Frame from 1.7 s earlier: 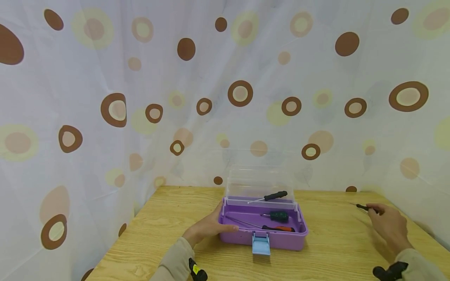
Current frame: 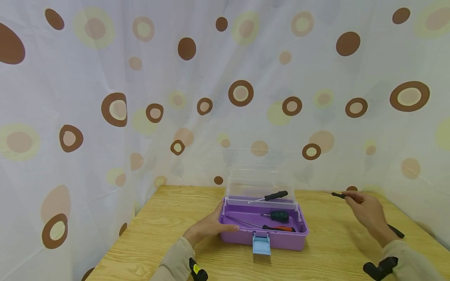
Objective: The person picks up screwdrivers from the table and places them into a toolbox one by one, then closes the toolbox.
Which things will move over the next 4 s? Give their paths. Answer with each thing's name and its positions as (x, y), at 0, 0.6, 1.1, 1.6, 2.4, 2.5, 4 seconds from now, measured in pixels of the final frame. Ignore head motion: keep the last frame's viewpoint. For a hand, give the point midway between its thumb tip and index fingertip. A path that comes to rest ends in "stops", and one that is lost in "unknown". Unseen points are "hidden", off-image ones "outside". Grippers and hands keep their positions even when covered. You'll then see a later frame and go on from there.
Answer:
small black screwdriver: (339, 195) (325, 194) (311, 192) (298, 193) (285, 195) (283, 195) (278, 200)
right hand: (344, 193) (331, 190) (318, 189) (305, 189) (292, 192) (290, 192) (287, 193)

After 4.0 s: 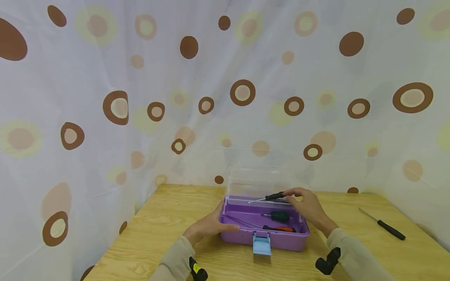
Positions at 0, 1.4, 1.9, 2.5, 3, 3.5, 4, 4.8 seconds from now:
right hand: (288, 194) (334, 191) (347, 193) (369, 199) (385, 210) (387, 219) (387, 227) (389, 225)

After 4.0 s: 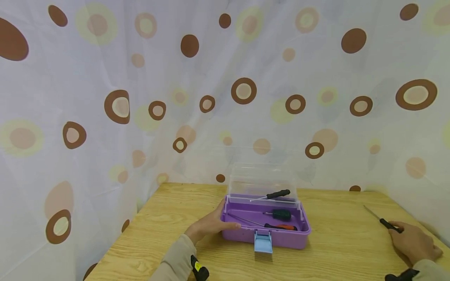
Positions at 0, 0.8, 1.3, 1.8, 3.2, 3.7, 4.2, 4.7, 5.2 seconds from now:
long black-handled screwdriver: (385, 222) (385, 222) (386, 219) hidden (359, 200) (343, 194) (335, 194) (324, 193) (303, 193)

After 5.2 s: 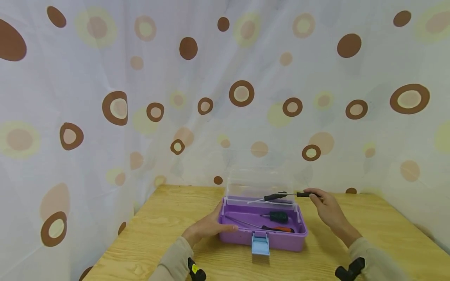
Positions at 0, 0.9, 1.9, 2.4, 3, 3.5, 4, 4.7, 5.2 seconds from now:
long black-handled screwdriver: (300, 194) (283, 199) (272, 205) stops
left hand: (237, 206) (237, 205) (236, 206) (229, 199) (220, 181) (235, 180) (232, 176) stops
right hand: (309, 190) (293, 192) (291, 192) (306, 185) (311, 181) (302, 178) (296, 177) stops

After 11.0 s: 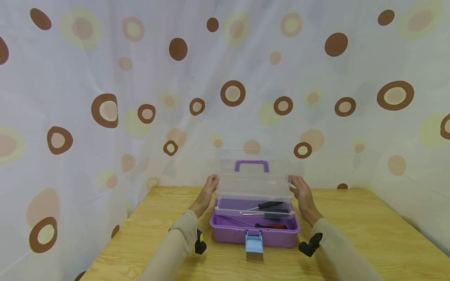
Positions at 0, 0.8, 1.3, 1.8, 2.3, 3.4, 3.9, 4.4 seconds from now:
left hand: (224, 176) (222, 179) (222, 181) (220, 187) (224, 195) (225, 207) stops
right hand: (294, 176) (296, 177) (297, 181) (295, 190) (295, 196) (295, 210) (295, 213) (295, 214)

